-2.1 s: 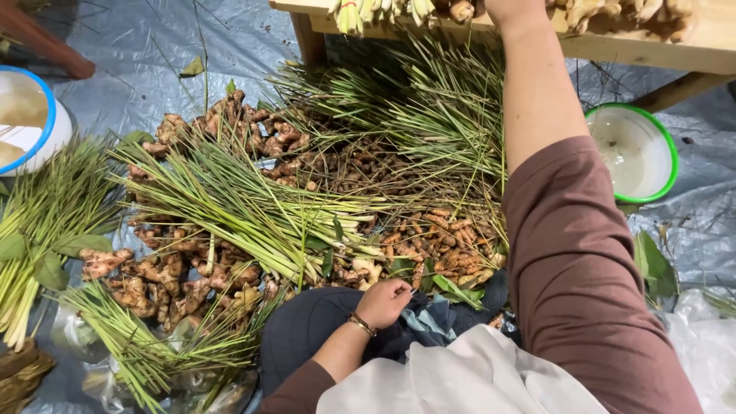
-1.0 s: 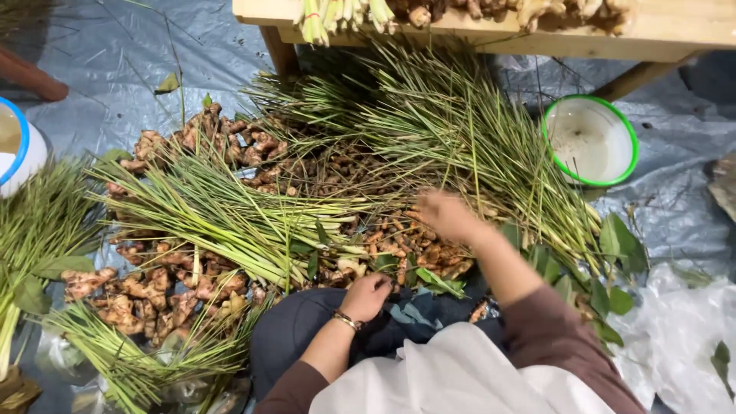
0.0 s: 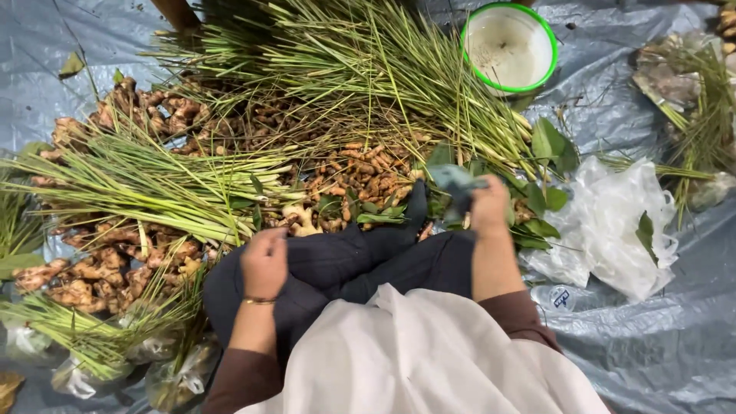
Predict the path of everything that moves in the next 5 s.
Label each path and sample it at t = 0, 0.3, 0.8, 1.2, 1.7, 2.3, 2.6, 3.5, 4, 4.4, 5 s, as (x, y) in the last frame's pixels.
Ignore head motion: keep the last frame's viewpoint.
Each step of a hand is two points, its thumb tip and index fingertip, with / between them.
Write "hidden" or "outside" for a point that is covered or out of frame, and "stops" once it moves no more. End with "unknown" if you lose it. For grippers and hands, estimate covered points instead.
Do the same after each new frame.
blue-grey cloth: (455, 186) (479, 191) (496, 177) (518, 149) (517, 154) (515, 159) (529, 172) (395, 216) (393, 201) (447, 187) (415, 177)
small bunch of lemongrass: hidden hidden hidden hidden (469, 75) (470, 75) (490, 85) (317, 130) (318, 143) stops
lemongrass stalk: hidden hidden hidden hidden hidden hidden hidden hidden (366, 179) (356, 172) (356, 159)
left hand: (278, 237)/(284, 229) (242, 237)/(243, 230) (257, 236)/(255, 235) (260, 232)/(257, 233) (260, 234)/(257, 232) (264, 229)/(259, 232) (264, 234)/(261, 234) (321, 244)/(318, 241) (337, 249)/(335, 245) (377, 258)/(371, 252) (381, 250)/(369, 246)
right hand: (467, 197)/(465, 179) (484, 175)/(490, 177) (510, 154)/(518, 148) (523, 131)/(542, 111) (522, 134)/(521, 112) (513, 135)/(524, 128) (534, 147)/(545, 141) (392, 201)/(393, 182) (412, 176)/(402, 171) (465, 179)/(470, 154) (436, 148)/(426, 148)

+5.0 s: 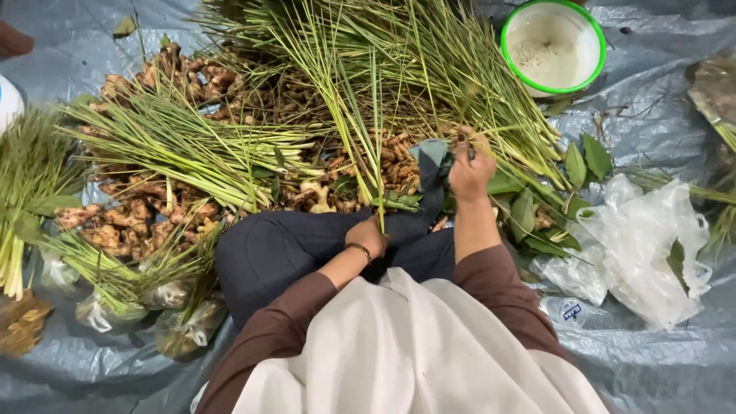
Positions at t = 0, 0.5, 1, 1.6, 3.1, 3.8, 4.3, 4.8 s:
blue-grey cloth: (432, 164) (379, 201) (349, 224) (403, 178) (376, 201) (366, 226) (378, 240) (396, 210)
lemongrass stalk: (378, 144) (353, 134) (387, 122) (415, 174) (391, 138) (253, 164) (233, 168) (249, 188)
thin pale lemongrass stalk: (489, 132) (446, 129) stops
left hand: (391, 237)/(380, 232) (343, 221)/(349, 216) (362, 240)/(369, 247) (368, 262)/(369, 279) (370, 237)/(372, 243) (270, 169)/(295, 192) (214, 165)/(249, 181) (373, 222)/(378, 219)
right hand: (458, 138)/(448, 137) (392, 193)/(394, 168) (366, 222)/(364, 229) (423, 148)/(417, 160) (391, 167)/(382, 171) (375, 238)/(370, 227) (374, 249)/(369, 242) (394, 206)/(382, 208)

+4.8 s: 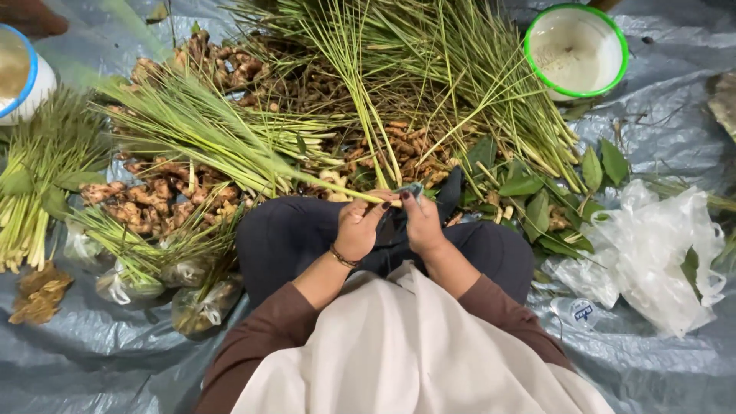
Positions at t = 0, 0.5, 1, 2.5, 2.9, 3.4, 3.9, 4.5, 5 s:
blue-grey cloth: (411, 195) (458, 167) (366, 215) (366, 235) (375, 237) (399, 214) (383, 210) (479, 151) (571, 135)
lemongrass stalk: (270, 164) (296, 191) (253, 194) (239, 180) (307, 129) (274, 116) (416, 162) (442, 188) (299, 141)
left hand: (391, 202)/(396, 200) (319, 186)/(334, 186) (328, 199)/(343, 204) (277, 190)/(293, 190) (365, 207)/(380, 210) (310, 185)/(326, 198) (374, 236)/(378, 254) (349, 270)/(345, 289) (279, 238)/(283, 260)
right hand: (409, 191)/(397, 193) (469, 154)/(464, 154) (370, 224)/(381, 210) (376, 239)/(380, 238) (371, 233)/(377, 240) (398, 221)/(388, 221) (391, 201)/(382, 207) (496, 132)/(478, 136) (587, 138)/(576, 125)

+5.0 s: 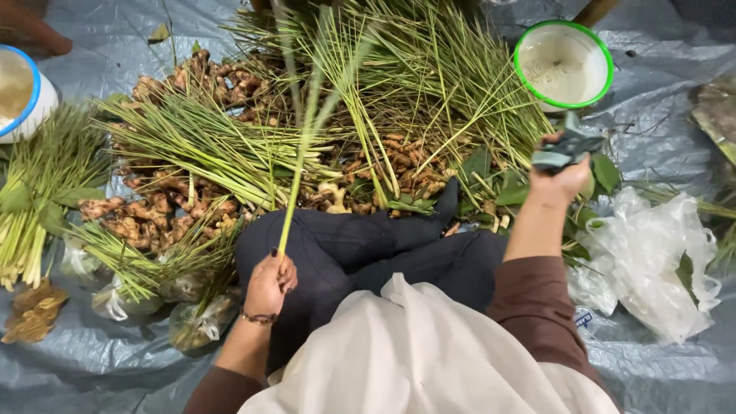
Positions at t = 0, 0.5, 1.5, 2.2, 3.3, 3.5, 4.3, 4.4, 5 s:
blue-grey cloth: (565, 147) (411, 163) (379, 259) (427, 192) (439, 185) (431, 185) (405, 202) (417, 193) (463, 154)
lemongrass stalk: (301, 155) (429, 139) (231, 160) (416, 118) (412, 129) stops
lemongrass stalk: hidden hidden hidden (362, 136) (336, 126) (338, 134) (429, 169) (434, 168) (439, 194)
left hand: (282, 251)/(286, 273) (381, 238)/(388, 255) (283, 184)/(298, 195) (376, 208)/(377, 201) (356, 188)/(364, 193) (359, 205)/(369, 213) (386, 260)/(385, 281) (384, 265)/(384, 285) (362, 285)/(361, 301)
right hand: (580, 150)/(569, 138) (414, 150)/(407, 161) (381, 254)/(381, 260) (417, 196)/(420, 195) (449, 172)/(443, 179) (447, 173)/(426, 171) (412, 186)/(406, 202) (424, 175)/(418, 190) (480, 139)/(468, 146)

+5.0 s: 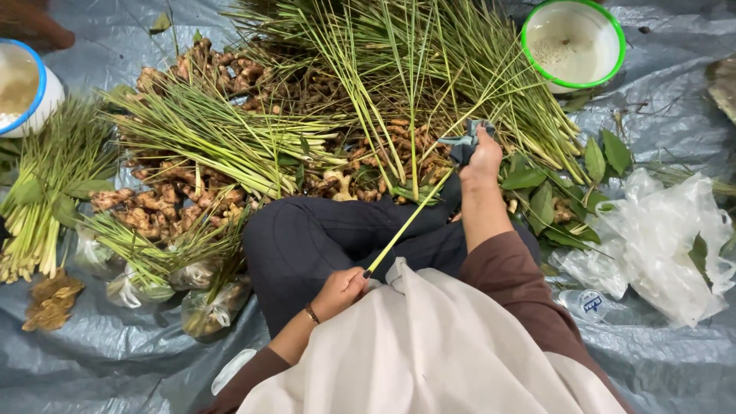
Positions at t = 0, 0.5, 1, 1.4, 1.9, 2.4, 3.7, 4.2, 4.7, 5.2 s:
blue-grey cloth: (467, 140) (514, 133) (404, 166) (377, 192) (390, 214) (402, 216) (375, 216) (377, 229) (389, 224) (433, 183)
lemongrass stalk: (443, 182) (454, 181) (421, 134) (328, 128) (266, 148) (269, 160) (315, 144) (326, 141) (296, 172) (331, 179)
left hand: (366, 273)/(365, 289) (346, 277)/(343, 291) (378, 233)/(385, 254) (358, 194)/(369, 183) (303, 166)/(328, 181) (291, 161)/(315, 160) (373, 209)/(375, 207) (373, 207)/(375, 205) (334, 183)/(345, 182) (347, 192)/(353, 186)
right hand: (484, 125)/(472, 133) (539, 121)/(526, 124) (426, 150)/(414, 154) (372, 206)/(377, 223) (385, 232)/(398, 231) (405, 224)/(409, 237) (385, 217)/(380, 217) (378, 231)/(377, 223) (398, 220)/(397, 226) (438, 187)/(433, 184)

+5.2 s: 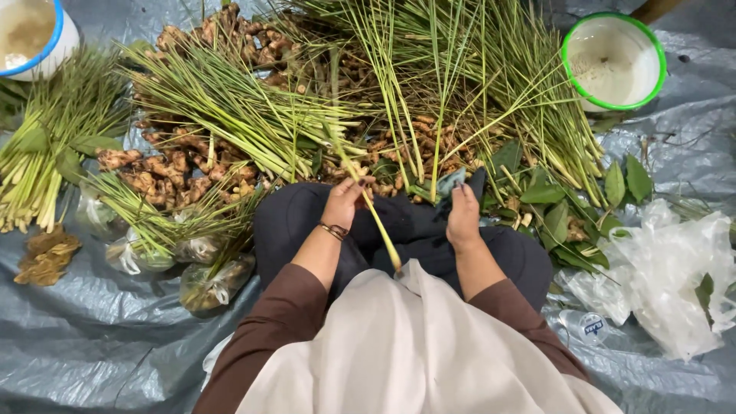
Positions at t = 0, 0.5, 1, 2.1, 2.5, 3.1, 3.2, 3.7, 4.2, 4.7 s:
blue-grey cloth: (451, 183) (400, 192) (402, 194) (386, 218) (403, 212) (405, 212) (405, 209) (412, 207) (421, 199) (466, 186)
lemongrass stalk: (348, 167) (388, 167) (389, 166) (332, 122) (348, 115) (331, 120) (331, 123) (327, 123) (268, 205) (266, 173)
strip of lemongrass sheath: hidden hidden hidden (360, 146) (381, 147) (379, 162) (379, 162) (384, 151) (443, 142) (505, 149)
left hand: (363, 182)/(370, 177) (394, 217)/(391, 188) (394, 212)/(392, 188) (353, 152)/(349, 142) (396, 197)/(393, 193) (396, 203)/(392, 202) (396, 203)/(392, 202) (403, 207)/(398, 203) (406, 210)/(405, 206) (398, 210)/(397, 205)
right hand: (455, 187)/(450, 184) (389, 190)/(392, 191) (392, 191)/(394, 194) (378, 227)/(379, 214) (399, 211)/(397, 213) (407, 206)/(404, 218) (402, 208)/(401, 213) (405, 203)/(404, 209) (426, 186)/(423, 194) (472, 172)/(468, 178)

